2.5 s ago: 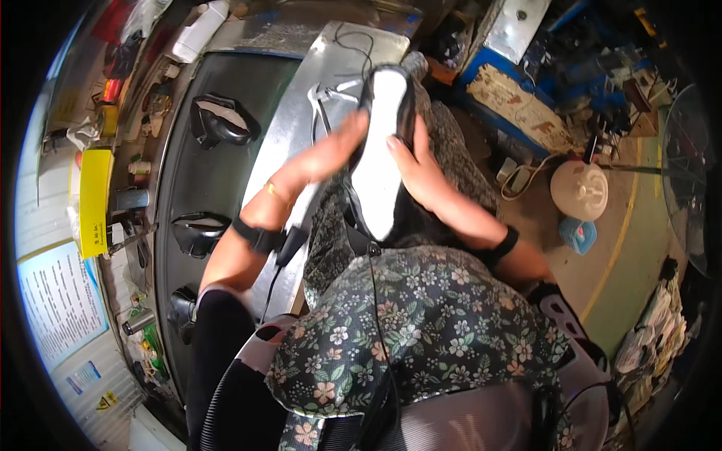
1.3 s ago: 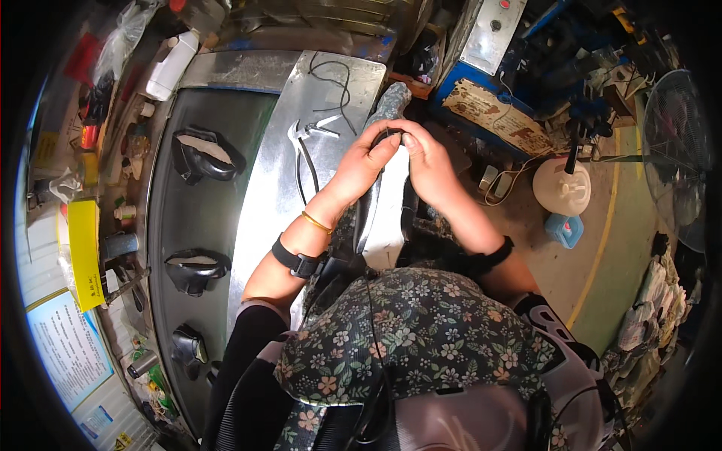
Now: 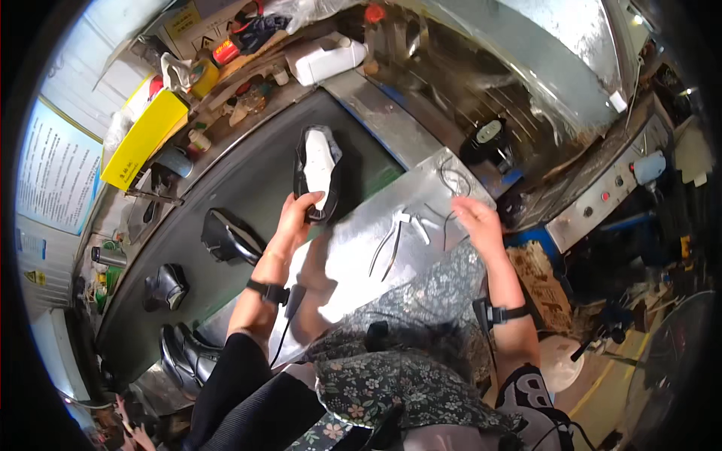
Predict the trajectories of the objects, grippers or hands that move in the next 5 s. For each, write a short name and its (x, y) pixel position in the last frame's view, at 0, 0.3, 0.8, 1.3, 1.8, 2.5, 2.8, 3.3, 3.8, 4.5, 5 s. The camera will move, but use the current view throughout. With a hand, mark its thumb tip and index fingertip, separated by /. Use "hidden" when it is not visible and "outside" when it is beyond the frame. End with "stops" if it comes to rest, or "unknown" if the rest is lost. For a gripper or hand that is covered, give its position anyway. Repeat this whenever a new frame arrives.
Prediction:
black leather shoe with white insole: (318, 173) (464, 286) (470, 336) (454, 336) (456, 329) (447, 342) (439, 324) (445, 326) (441, 334) (447, 329) (497, 411)
left hand: (325, 192)/(319, 186) (411, 340)/(421, 272) (487, 315)/(491, 282) (469, 308)/(475, 273) (468, 300)/(474, 267) (410, 354)/(423, 329) (448, 271)/(427, 273) (436, 322)/(428, 296) (487, 263)/(486, 270) (480, 295)/(484, 269) (476, 426)/(510, 415)
right hand: (461, 206)/(465, 190) (517, 225)/(519, 206) (475, 315)/(496, 291) (479, 326)/(458, 319) (468, 350)/(473, 326) (455, 348)/(471, 320) (446, 328)/(473, 305) (449, 328)/(476, 308) (503, 313)/(487, 293) (490, 285)/(486, 270) (506, 425)/(503, 369)

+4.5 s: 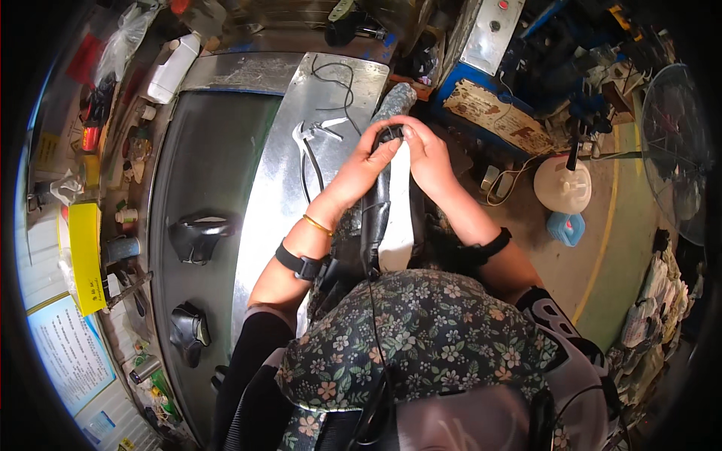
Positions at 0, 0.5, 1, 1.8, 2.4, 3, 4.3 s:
black leather shoe with white insole: (394, 197) (490, 243) (430, 65) (321, 24) stops
black leather shoe with white insole: (201, 237) (201, 237) (201, 237) (342, 153) (404, 215) (392, 190) (389, 185)
left hand: (399, 147)/(392, 124) (479, 273)/(508, 238) (225, 241)/(208, 247) (349, 250)/(325, 193) (403, 183)/(372, 129) (376, 137)/(373, 110) (374, 142)/(369, 112)
right hand: (403, 132)/(393, 123) (526, 255)/(480, 201) (483, 67)/(470, 60) (332, 74)/(334, 52) (381, 173)/(381, 147) (422, 189)/(413, 169) (405, 206)/(404, 167)

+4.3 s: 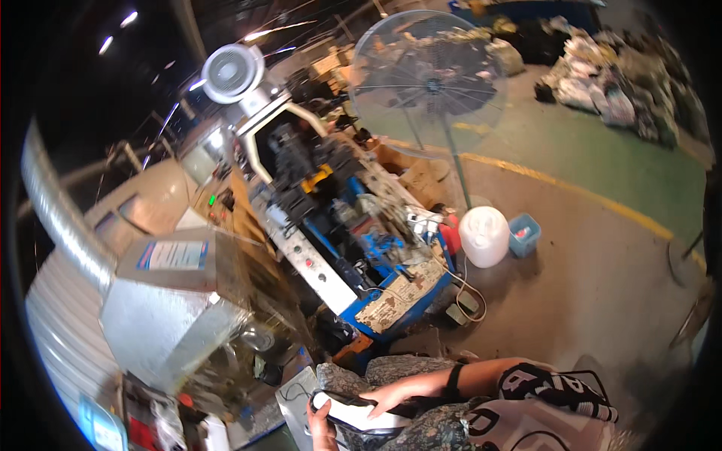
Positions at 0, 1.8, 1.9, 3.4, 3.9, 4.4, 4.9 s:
black leather shoe with white insole: (357, 413) (368, 418) (368, 419) (354, 414) (350, 417) (338, 419) (339, 404)
left hand: (328, 404)/(316, 395) (337, 409)/(322, 396) (338, 410)/(322, 397) (347, 420)/(354, 426) (313, 397)/(323, 389) (325, 405)/(317, 395) (366, 396)/(331, 381)
right hand: (363, 414)/(357, 398) (380, 417)/(368, 400) (380, 418)/(368, 400) (356, 417)/(356, 390) (327, 375)/(321, 386) (319, 388)/(312, 397) (336, 367)/(327, 373)

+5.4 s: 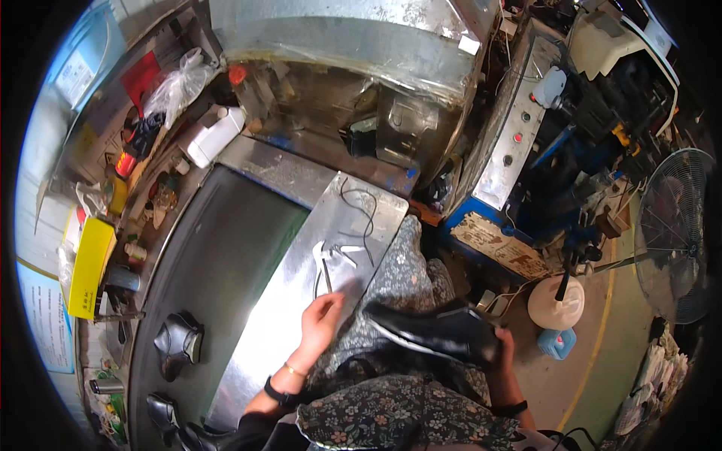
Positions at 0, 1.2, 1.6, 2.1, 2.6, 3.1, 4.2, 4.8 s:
black leather shoe with white insole: (438, 331) (373, 152) (373, 152) (373, 152) (373, 152) (373, 152) hidden hidden
black leather shoe with white insole: (178, 343) (178, 343) (201, 299) (385, 335) (403, 328) (398, 325) (392, 320) (377, 314)
left hand: (339, 305)/(341, 298) (181, 312)/(173, 313) (197, 319)/(205, 316) (343, 296)/(369, 287) (401, 300)/(394, 267) (393, 284)/(392, 263) (400, 274)/(396, 254) (367, 289)/(362, 277)
right hand: (499, 329)/(483, 322) (487, 321)/(485, 319) (432, 292)/(428, 284) (404, 336)/(414, 292) (408, 287)/(409, 270) (432, 303)/(411, 300) (408, 333)/(422, 306) (386, 304)/(406, 276)

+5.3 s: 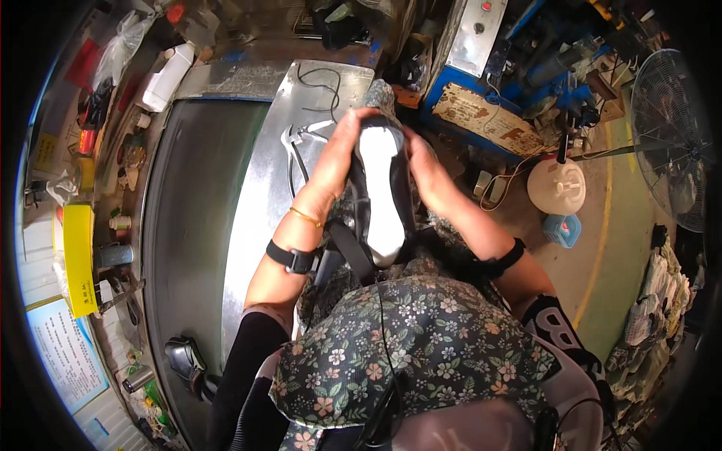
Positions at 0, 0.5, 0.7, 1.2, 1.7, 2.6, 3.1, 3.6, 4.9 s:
black leather shoe with white insole: (380, 189) (384, 190) (384, 195) (304, 192) (249, 75) (263, 39) hidden hidden hidden
black leather shoe with white insole: hidden hidden hidden hidden hidden (254, 395) (244, 349) (276, 234) (393, 197)
left hand: (355, 118)/(374, 116) (381, 138)/(381, 119) (385, 147)/(380, 118) (297, 138)/(316, 155) (222, 52)/(207, 45) (217, 369)/(204, 380) (272, 337)/(246, 327) (288, 269)/(262, 251) (382, 168)/(365, 132)
right hand: (411, 150)/(401, 127) (389, 126)/(372, 117) (392, 139)/(381, 117) (318, 227)/(297, 185) (357, 148)/(355, 143) (370, 144)/(366, 139) (370, 134)/(368, 129) (300, 181)/(285, 134) (424, 168)/(397, 172)

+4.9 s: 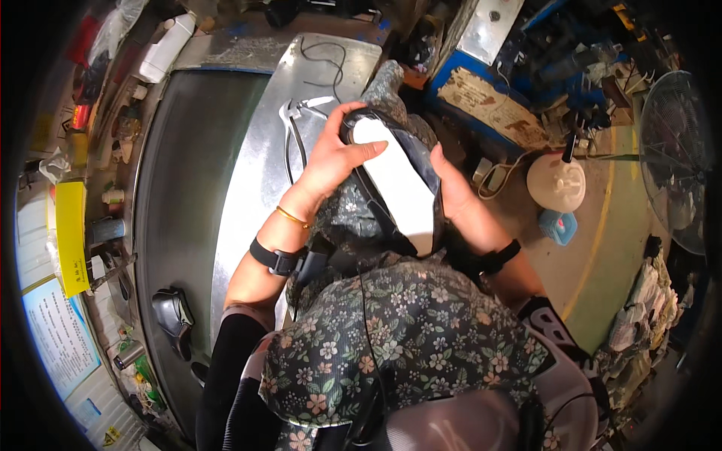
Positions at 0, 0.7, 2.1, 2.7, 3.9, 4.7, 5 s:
black leather shoe with white insole: (394, 180) (392, 183) (364, 171) (358, 170) (364, 179) (210, 104) (224, 26)
left hand: (386, 150)/(371, 111) (377, 156)/(365, 117) (359, 182)/(341, 153) (349, 159)/(328, 136) (359, 109)/(365, 96) (169, 83)/(161, 69) (222, 19)/(207, 13)
right hand: (429, 154)/(399, 154) (443, 176)/(425, 166) (376, 164)/(396, 128) (363, 179)/(395, 135) (379, 131)/(369, 97) (342, 158)/(335, 156) (339, 169)/(330, 160)

